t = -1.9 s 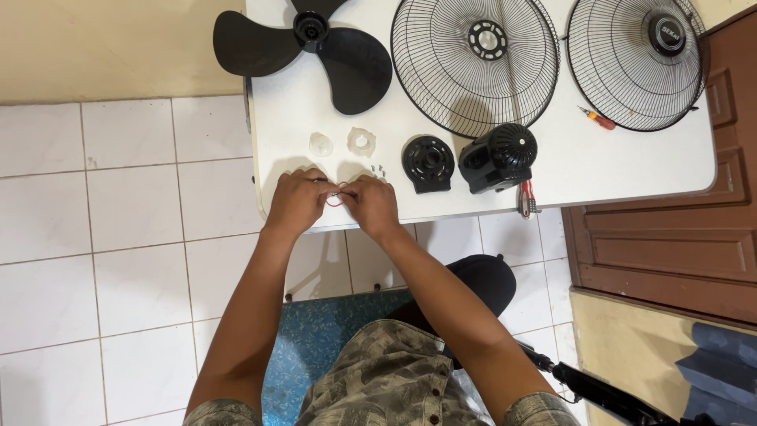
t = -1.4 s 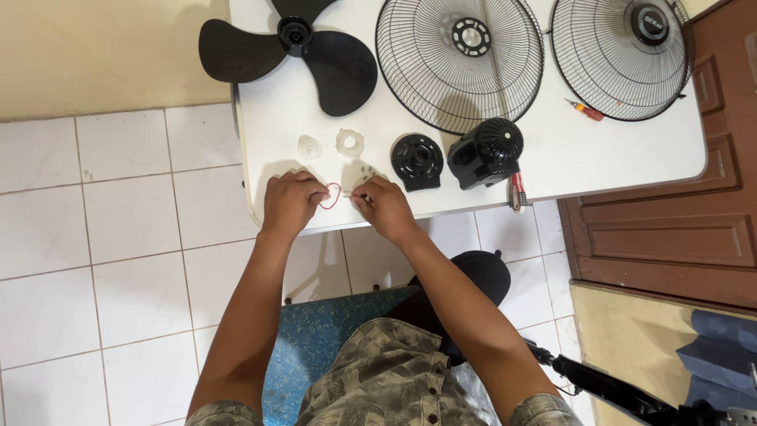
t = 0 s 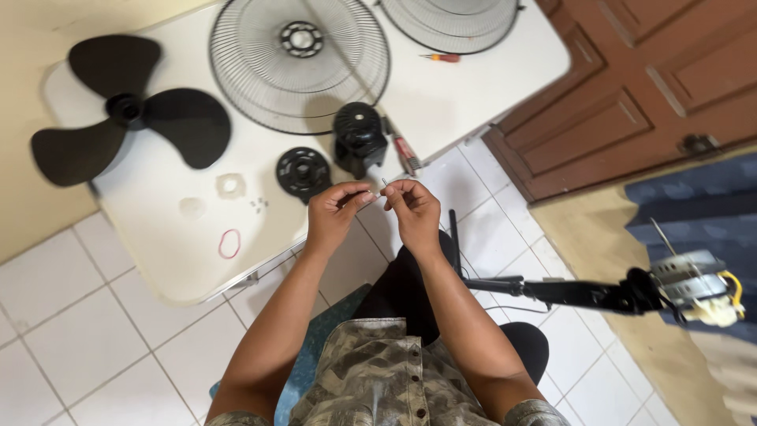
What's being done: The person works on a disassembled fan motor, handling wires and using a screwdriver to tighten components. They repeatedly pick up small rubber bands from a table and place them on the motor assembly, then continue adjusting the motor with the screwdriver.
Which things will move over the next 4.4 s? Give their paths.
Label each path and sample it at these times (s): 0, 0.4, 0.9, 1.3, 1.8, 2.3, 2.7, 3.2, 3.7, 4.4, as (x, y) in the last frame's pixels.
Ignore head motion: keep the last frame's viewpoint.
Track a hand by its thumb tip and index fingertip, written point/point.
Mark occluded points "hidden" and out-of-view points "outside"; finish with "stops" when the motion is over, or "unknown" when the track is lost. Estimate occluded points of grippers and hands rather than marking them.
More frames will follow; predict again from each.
fan motor on black stand: (686, 286) (686, 286) (686, 286) (686, 286) (664, 307) (665, 297) (672, 301) (669, 301) (669, 302) (679, 299)
small metal screw: (384, 185) (467, 214) (581, 289) (673, 389) hidden hidden hidden hidden hidden (648, 324)
left hand: (367, 195)/(367, 186) (438, 202)/(437, 198) (557, 259)/(559, 261) (621, 297)/(615, 300) (622, 299)/(620, 309) (625, 296)/(617, 304) (631, 297)/(622, 303) (633, 286)/(617, 291) (639, 282)/(634, 281) (628, 279)/(620, 280)
right hand: (388, 190)/(387, 189) (473, 219)/(469, 217) (581, 294)/(578, 291) (668, 391)/(662, 386) (640, 320)/(644, 311) (648, 320)/(655, 312) (655, 324)/(660, 316) (646, 327)/(636, 321) (643, 320)/(639, 318) (660, 336)/(652, 331)

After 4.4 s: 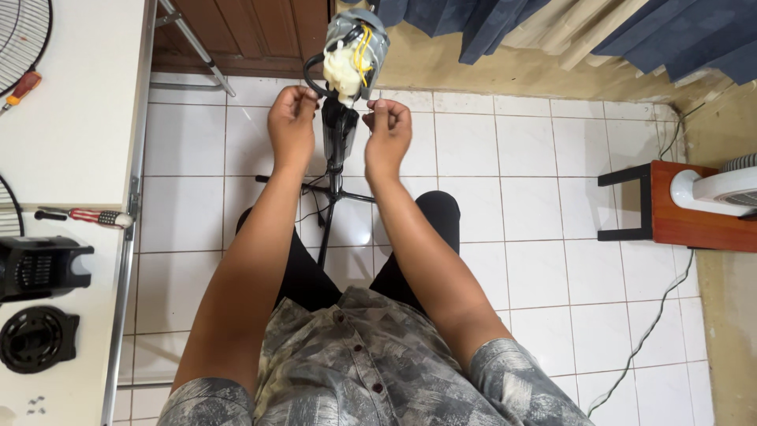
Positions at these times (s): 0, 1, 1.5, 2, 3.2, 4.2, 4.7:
fan motor on black stand: (354, 56) (353, 54) (354, 58) (354, 61) (340, 68) stops
small metal screw: (368, 103) hidden hidden hidden (363, 147) (354, 143) (355, 151)
left hand: (314, 90)/(315, 97) (361, 131)/(353, 126) (344, 131)/(341, 123) (340, 134)/(338, 123) (360, 155)/(363, 143) (344, 146)/(350, 137) (331, 142)/(335, 139)
right hand: (382, 101)/(379, 103) (357, 97)/(352, 96) (360, 99)/(354, 100) (358, 101)/(352, 102) (369, 153)/(370, 146) (347, 157)/(354, 144) (355, 158)/(359, 150)

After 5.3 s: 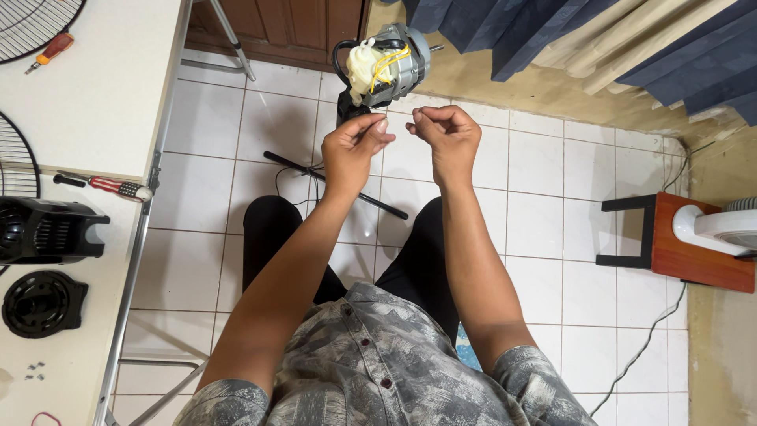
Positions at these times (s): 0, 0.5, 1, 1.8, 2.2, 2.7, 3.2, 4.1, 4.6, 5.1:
small metal screw: (415, 114) (405, 114) (405, 113) (408, 112) (396, 92) (393, 92) (398, 92) (392, 96) (385, 96) (386, 97)
left hand: (381, 122)/(385, 116) (378, 117)/(377, 109) (372, 106)/(369, 104) (375, 105)/(371, 102) (378, 106)/(373, 99) (372, 105)/(372, 98) (372, 105)/(371, 104) (381, 85)/(336, 33) (371, 93)/(335, 30) (375, 102)/(330, 31)
right hand: (420, 114)/(424, 113) (409, 118)/(414, 110) (409, 121)/(410, 114) (410, 120)/(413, 113) (400, 98)/(401, 93) (396, 98)/(399, 93) (401, 100)/(402, 95) (397, 99)/(398, 97) (390, 99)/(390, 94) (391, 101)/(391, 95)

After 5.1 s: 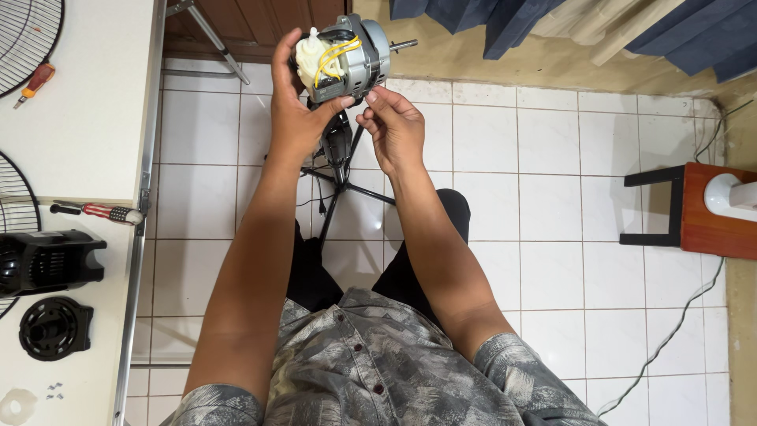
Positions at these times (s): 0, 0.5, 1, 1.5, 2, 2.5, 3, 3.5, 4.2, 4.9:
left hand: (354, 101)/(297, 32) (351, 96)/(319, 51) (349, 100)/(331, 67) (347, 101)/(332, 69) (346, 101)/(331, 70) (346, 101)/(333, 72) (347, 102)/(332, 73) (346, 101)/(333, 73) stops
right hand: (375, 97)/(374, 91) (373, 100)/(372, 94) (372, 99)/(370, 95) (372, 100)/(365, 97) (373, 100)/(367, 104) (379, 101)/(369, 103) (373, 98)/(373, 108) (375, 107)/(366, 102) (383, 113)/(373, 103) (385, 120)/(370, 101)

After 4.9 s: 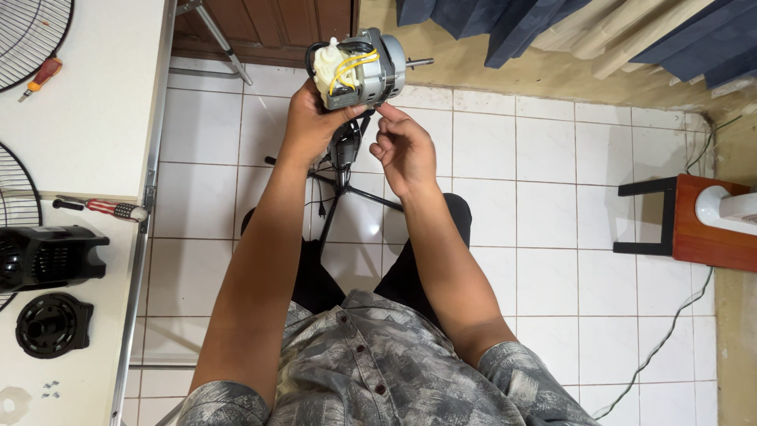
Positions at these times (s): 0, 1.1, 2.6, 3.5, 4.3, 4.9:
fan motor on black stand: (358, 70) (371, 74) (392, 84) stops
red and white handled screwdriver: (104, 207) (104, 207) (104, 207) (78, 219) (111, 198) (322, 213)
left hand: (362, 107)/(348, 79) (353, 126)/(350, 98) (335, 153)/(331, 133) (26, 273)/outside (55, 221)/(38, 204) (299, 152)/(313, 151)
right hand: (394, 124)/(379, 105) (335, 146)/(355, 121) (376, 176)/(398, 175) (128, 221)/(123, 198) (159, 205)/(155, 189) (336, 218)/(345, 190)

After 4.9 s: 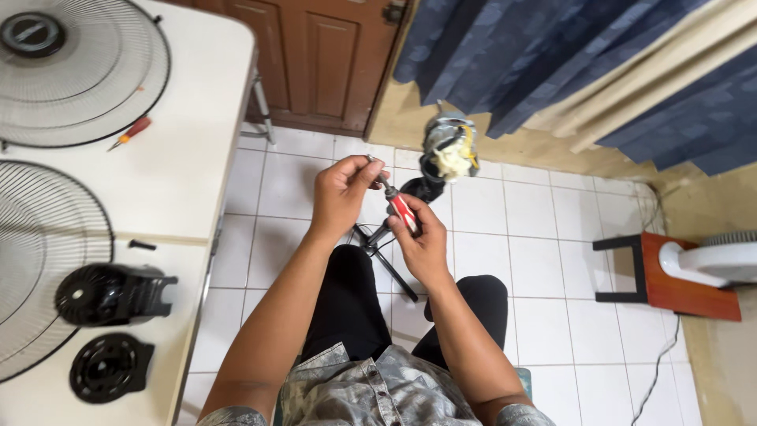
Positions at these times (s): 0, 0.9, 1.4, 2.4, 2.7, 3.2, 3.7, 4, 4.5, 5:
fan motor on black stand: (448, 147) (442, 144) (441, 139) (434, 141) (439, 140) (452, 151) (459, 151) (466, 153) stops
red and white handled screwdriver: (399, 205) (509, 223) (505, 221) (506, 208) (519, 209) (545, 197) (536, 194) (528, 190) (522, 189) (539, 186)
left hand: (377, 165)/(382, 167) (451, 151)/(437, 108) (454, 145)/(434, 103) (438, 155)/(428, 102) (445, 159)/(430, 103) (454, 178)/(442, 116) (462, 178)/(444, 124) (466, 180)/(450, 128) (453, 166)/(452, 130) (459, 167)/(456, 128)
right hand: (391, 220)/(398, 199) (486, 236)/(486, 225) (478, 232)/(482, 217) (462, 222)/(474, 202) (474, 224)/(487, 203) (506, 211)/(519, 192) (498, 213)/(512, 193) (491, 208)/(504, 189) (490, 204)/(502, 188) (511, 207)/(524, 190)

